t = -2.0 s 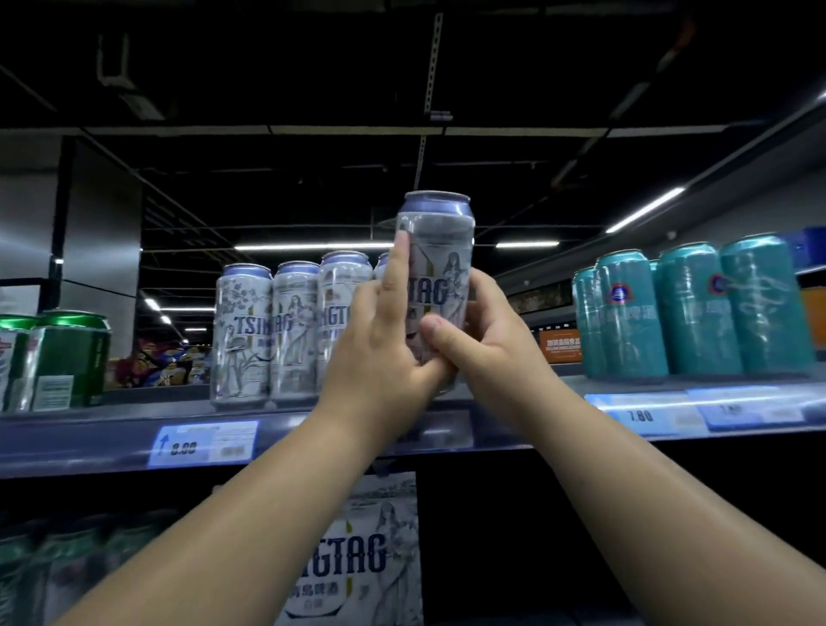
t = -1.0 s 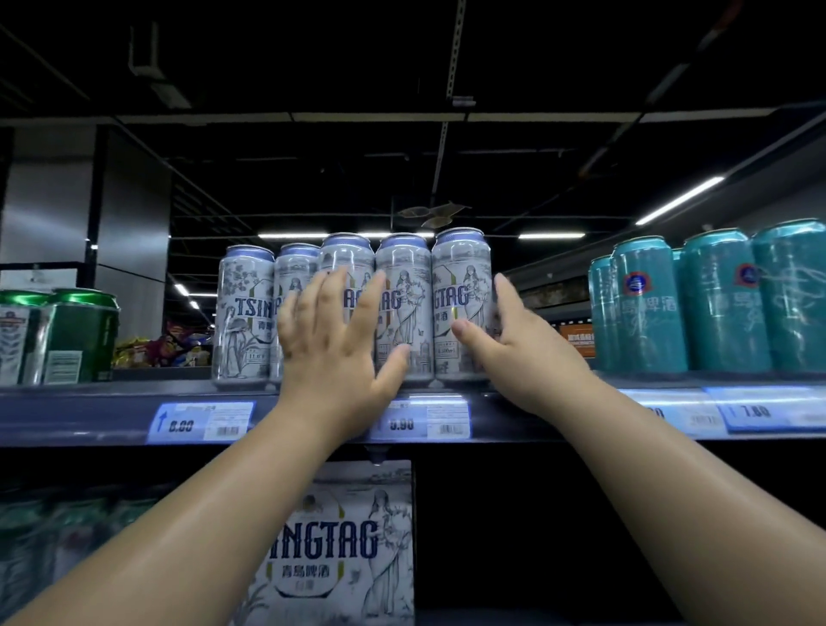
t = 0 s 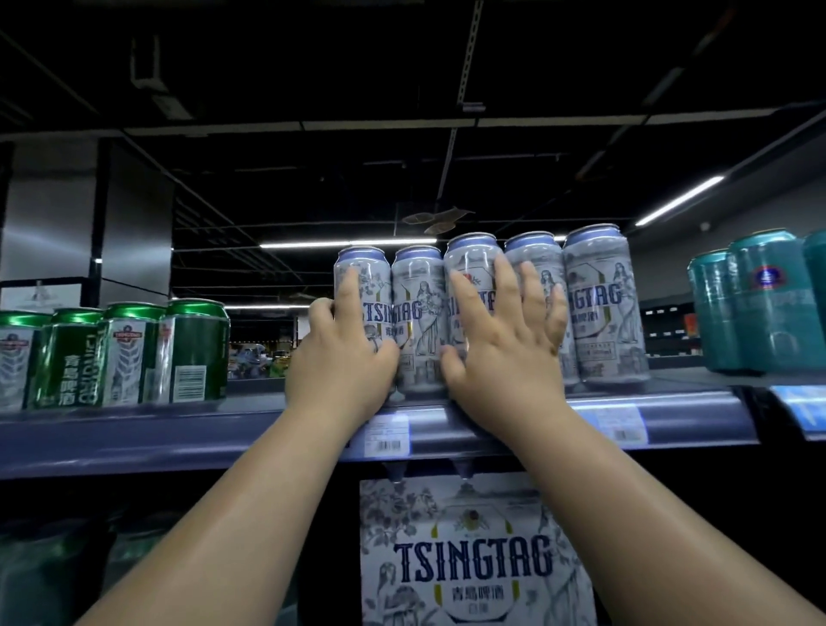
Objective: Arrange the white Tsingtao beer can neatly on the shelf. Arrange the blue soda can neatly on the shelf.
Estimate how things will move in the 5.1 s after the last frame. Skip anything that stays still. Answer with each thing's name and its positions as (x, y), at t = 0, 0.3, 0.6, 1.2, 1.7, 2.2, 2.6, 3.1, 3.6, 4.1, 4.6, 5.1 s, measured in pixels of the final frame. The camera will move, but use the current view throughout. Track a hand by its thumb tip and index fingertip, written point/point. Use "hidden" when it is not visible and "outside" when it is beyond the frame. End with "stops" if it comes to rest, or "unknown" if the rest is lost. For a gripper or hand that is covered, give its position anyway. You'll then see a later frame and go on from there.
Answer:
white Tsingtao beer can: (364, 320) (342, 318) (337, 322) (337, 322) (337, 322) (337, 322) (335, 324) (363, 320) stops
left hand: (387, 335)/(347, 265) (372, 338)/(327, 262) (404, 355)/(401, 284) (443, 334)/(407, 267) (437, 343)/(404, 279) (421, 326)/(397, 276) (366, 348)/(317, 269) (390, 341)/(345, 269) (552, 382)/(544, 296) (630, 360)/(604, 287) outside/(804, 245) outside/(792, 266)
right hand: (448, 345)/(454, 265) (450, 345)/(456, 267) (450, 345)/(457, 267) (455, 338)/(466, 265) (456, 340)/(466, 273) (463, 342)/(469, 276) (465, 343)/(471, 275) (471, 346)/(476, 274) (590, 323)/(623, 251) (629, 318)/(652, 250) outside outside

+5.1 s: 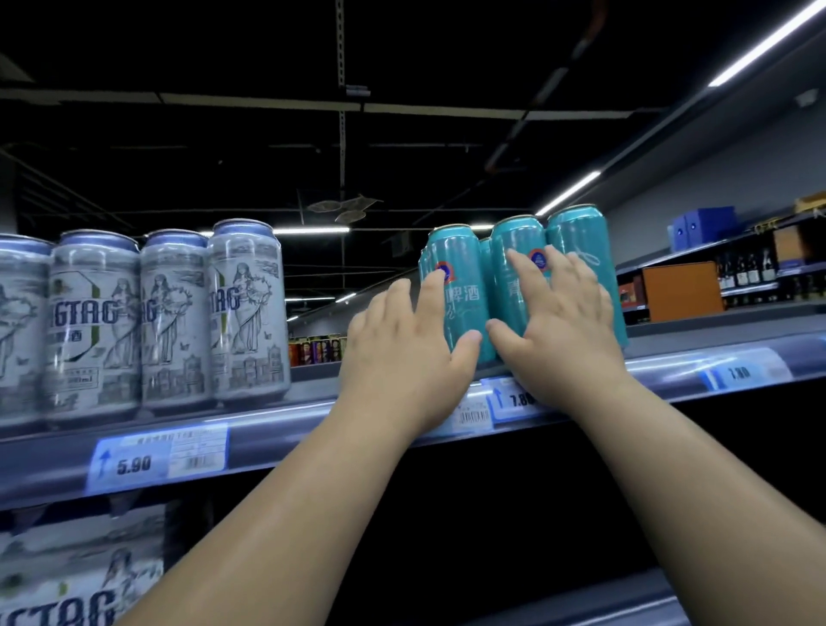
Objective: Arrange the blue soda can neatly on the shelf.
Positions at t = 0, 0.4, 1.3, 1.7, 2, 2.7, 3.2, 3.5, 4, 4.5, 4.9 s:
teal blue can: (460, 297) (457, 295) (450, 298) (447, 298) (385, 302) (369, 299) (371, 300) (402, 299) stops
teal blue can: (587, 278) (587, 278) (587, 278) (587, 278) (587, 278) (587, 278) (587, 278) (587, 278) (576, 278) (637, 277) (665, 273)
teal blue can: hidden hidden hidden hidden (467, 303) (447, 309) (438, 301) (462, 292) stops
left hand: (470, 328)/(432, 264) (472, 335)/(438, 270) (449, 314)/(422, 228) (483, 319)/(415, 238) (421, 322)/(347, 237) (401, 319)/(332, 249) (396, 314)/(327, 245) (427, 313)/(364, 240) (488, 317)/(449, 236) (547, 321)/(509, 244) (533, 320)/(501, 241)
right hand: (489, 316)/(516, 246) (490, 318)/(512, 253) (510, 322)/(521, 248) (504, 326)/(516, 254) (487, 321)/(501, 243) (394, 274)/(436, 250) (404, 252)/(439, 206) (429, 226)/(453, 208) (534, 275)/(563, 204) (617, 296)/(657, 210) (585, 280)/(618, 207)

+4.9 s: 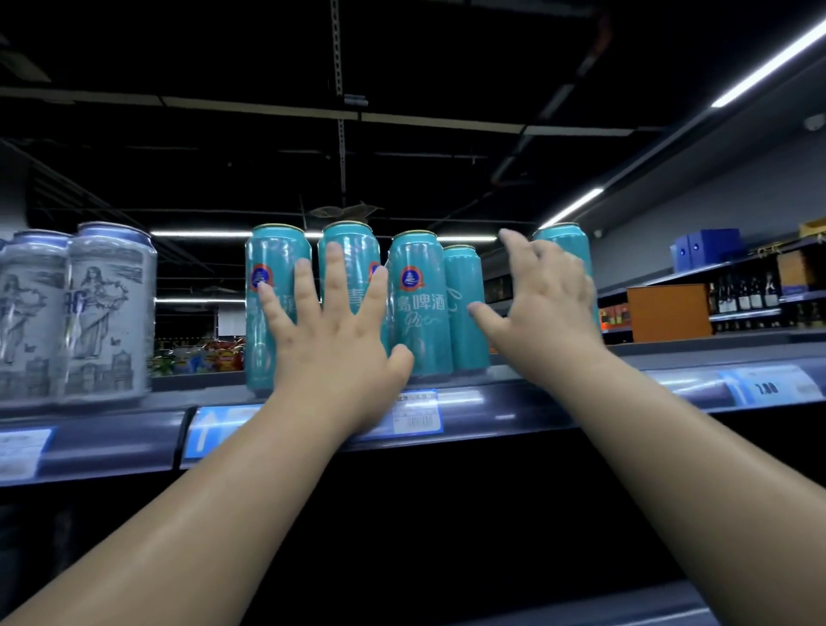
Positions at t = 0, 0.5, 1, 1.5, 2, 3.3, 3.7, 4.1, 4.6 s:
teal blue can: (277, 307) (277, 307) (276, 304) (280, 310) (252, 310) hidden hidden hidden hidden
teal blue can: (419, 305) (417, 301) (404, 298) (391, 303) (289, 303) (266, 302) stops
teal blue can: (351, 301) (346, 301) (341, 301) (335, 307) (328, 307) (328, 307) (328, 307) (328, 307) hidden
teal blue can: (465, 308) (465, 308) (465, 308) (465, 308) (465, 308) (465, 308) (460, 308) (401, 300) (333, 299)
left hand: (404, 337)/(377, 254) (374, 343)/(348, 248) (369, 349)/(273, 240) (346, 347)/(283, 253) (259, 298)/(242, 245) (343, 330)/(305, 236) (325, 339)/(293, 236) (344, 327)/(289, 234) (334, 324)/(315, 250)
right hand: (472, 298)/(509, 225) (394, 311)/(443, 231) (385, 307)/(419, 246) (369, 314)/(407, 255) (283, 311)/(326, 305) (406, 319)/(440, 231) (444, 328)/(477, 234) (381, 317)/(426, 208) (333, 345)/(346, 241)

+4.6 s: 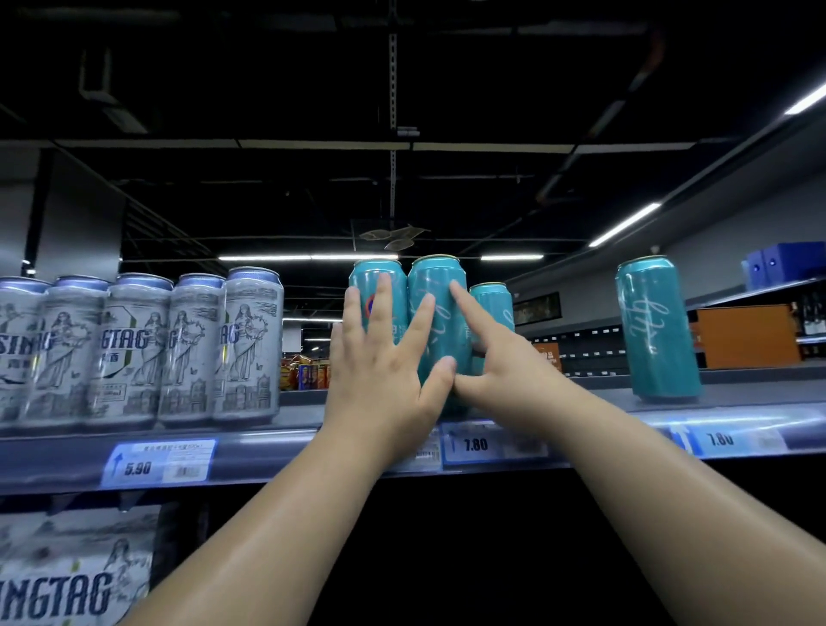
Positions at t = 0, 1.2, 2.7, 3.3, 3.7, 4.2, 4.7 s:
teal blue can: (657, 328) (657, 328) (549, 317) (502, 332) stops
left hand: (448, 356)/(426, 289) (467, 369)/(438, 292) (467, 372)/(445, 293) (465, 371)/(441, 293) (462, 375)/(432, 298) (468, 375)/(426, 290) (467, 375)/(424, 294)
right hand: (442, 374)/(451, 280) (478, 347)/(511, 267) (522, 342)/(578, 249) (472, 353)/(524, 273) (470, 335)/(527, 281) (466, 356)/(496, 313) (465, 366)/(510, 300)

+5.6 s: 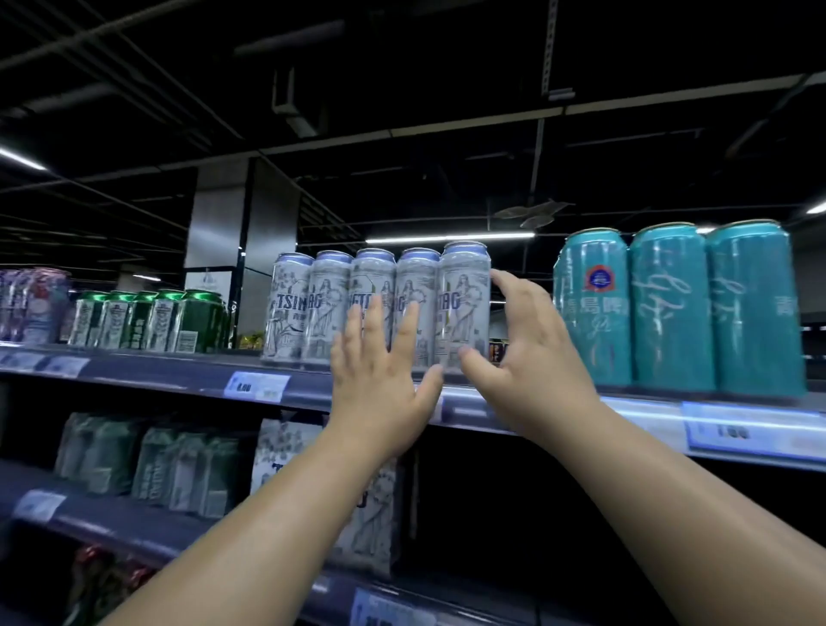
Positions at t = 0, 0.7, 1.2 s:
left hand: (438, 365)/(410, 299) (410, 346)/(399, 286) (403, 348)/(394, 290)
right hand: (464, 349)/(492, 270) (432, 346)/(475, 277) (426, 342)/(476, 275)

